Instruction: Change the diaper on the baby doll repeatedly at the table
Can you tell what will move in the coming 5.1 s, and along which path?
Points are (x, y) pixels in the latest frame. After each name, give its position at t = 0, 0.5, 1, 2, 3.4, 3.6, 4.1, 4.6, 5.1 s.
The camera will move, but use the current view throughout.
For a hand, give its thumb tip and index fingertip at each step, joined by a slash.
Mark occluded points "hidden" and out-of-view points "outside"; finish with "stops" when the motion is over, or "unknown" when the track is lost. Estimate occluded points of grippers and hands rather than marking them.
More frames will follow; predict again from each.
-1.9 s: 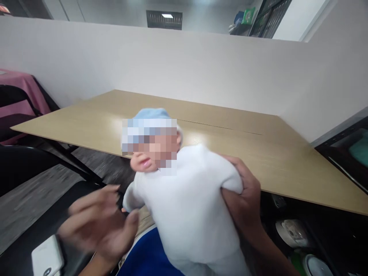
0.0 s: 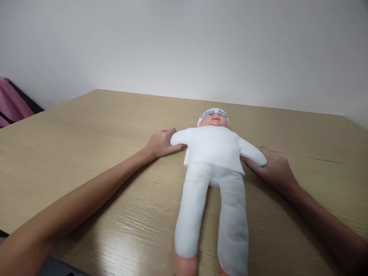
baby doll in white outfit: (214, 163) (215, 141) (214, 138) (212, 136) stops
left hand: (184, 145)/(176, 137) (190, 129)/(179, 122) (180, 131)/(175, 122) (164, 148)/(160, 139) outside unknown
right hand: (242, 156)/(248, 157) (237, 137)/(245, 137) unknown

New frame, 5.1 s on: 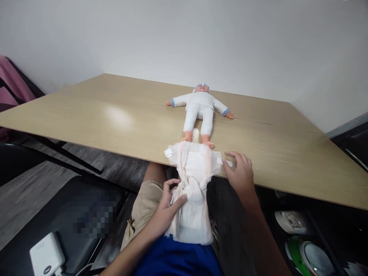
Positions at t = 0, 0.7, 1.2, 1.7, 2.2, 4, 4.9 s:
baby doll in white outfit: (200, 105) (200, 105) (200, 105) (200, 105) (201, 105) (199, 93) (198, 104)
white disposable diaper: (193, 190) (192, 169) (191, 172) (191, 171) (192, 169) (194, 130) (194, 128)
left hand: (186, 192)/(179, 182) (168, 166)/(167, 158) (164, 153)/(162, 152) (163, 144)/(165, 141) (193, 136)/(209, 140) (213, 104)/(215, 97) (172, 130)/(185, 127)
right hand: (224, 158)/(225, 155) (180, 163)/(185, 149) (179, 163)/(185, 149) (180, 163)/(184, 149) (181, 165)/(184, 147) (204, 116)/(203, 116) (216, 136)/(205, 133)

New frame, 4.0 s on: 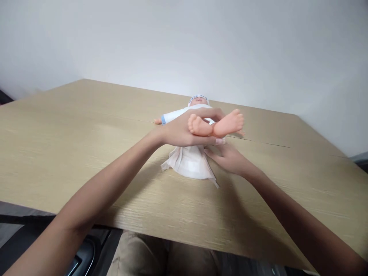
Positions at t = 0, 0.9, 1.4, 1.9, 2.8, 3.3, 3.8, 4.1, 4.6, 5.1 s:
baby doll in white outfit: (198, 115) (197, 128) (200, 134) stops
white disposable diaper: (191, 161) (192, 162) (192, 162) (198, 150) (202, 142) (202, 145) (200, 154) stops
left hand: (224, 144)/(226, 130) (161, 164)/(179, 161) (167, 162)/(179, 161) (181, 146)/(180, 145) (193, 121)/(191, 126) (190, 121)/(187, 121) (225, 143)/(219, 136) (224, 148)/(220, 135) (222, 151)/(220, 135) (221, 148)/(223, 129)
right hand: (205, 145)/(204, 142) (223, 172)/(207, 168) (206, 177)/(202, 161) (217, 151)/(213, 151) (214, 124)/(211, 131) (227, 141)/(229, 142) (225, 149)/(230, 151) (224, 151)/(231, 156) (222, 133)/(227, 142) (219, 149)/(214, 136)

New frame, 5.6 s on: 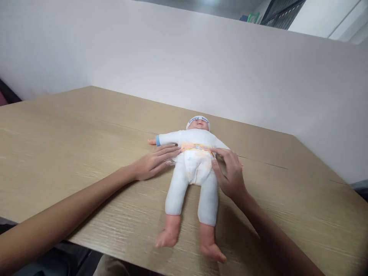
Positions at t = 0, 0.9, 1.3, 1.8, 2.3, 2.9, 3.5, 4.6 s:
left hand: (170, 163)/(182, 151) (181, 140)/(169, 149) (189, 135)/(189, 140) (188, 139)/(184, 142) (190, 195)/(185, 197) (190, 177)/(182, 177) (189, 177)/(182, 177) (188, 172)/(181, 163)
right hand: (213, 159)/(209, 151) (181, 149)/(182, 139) (190, 144)/(186, 136) (197, 143)/(193, 133) (198, 199)/(197, 197) (196, 182)/(199, 185) (193, 184)/(198, 181) (203, 176)/(207, 177)

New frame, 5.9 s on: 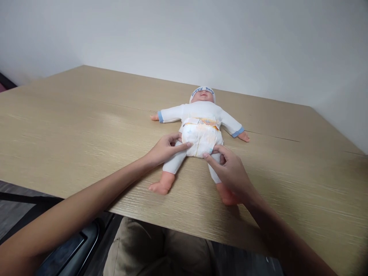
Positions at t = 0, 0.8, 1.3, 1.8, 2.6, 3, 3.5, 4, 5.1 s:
baby doll in white outfit: (201, 122) (201, 122) (203, 123) (231, 180) outside outside outside outside outside
white disposable diaper: (200, 139) (201, 139) (203, 140) (253, 214) outside outside outside stops
left hand: (193, 143)/(190, 144) (187, 140)/(186, 140) (179, 119)/(177, 108) (179, 168)/(170, 156) outside outside outside outside (80, 254)/(65, 247)
right hand: (206, 152)/(208, 156) (212, 156)/(211, 152) (221, 125)/(225, 117) (241, 160)/(234, 141) (198, 262)/(190, 242) (198, 259)/(195, 245) outside outside outside

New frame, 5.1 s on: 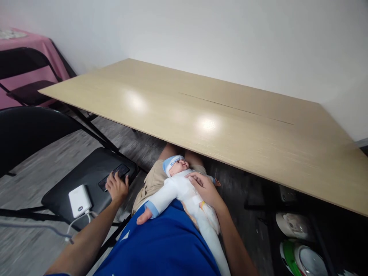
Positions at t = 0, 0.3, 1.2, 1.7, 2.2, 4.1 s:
baby doll in white outfit: (193, 198) (193, 198) (193, 198) (196, 194) (198, 196) (191, 188)
white disposable diaper: (207, 215) (207, 215) (207, 215) (208, 203) (209, 205) hidden
left hand: (128, 175)/(119, 170) (125, 176)/(119, 170) (133, 173)/(126, 167) (197, 186)/(203, 182) (206, 198)/(208, 191) (229, 205)/(227, 190)
right hand: (189, 177)/(187, 179) (190, 177)/(187, 179) (190, 176)/(188, 178) (212, 177)/(208, 175) (210, 183)/(209, 184) unknown

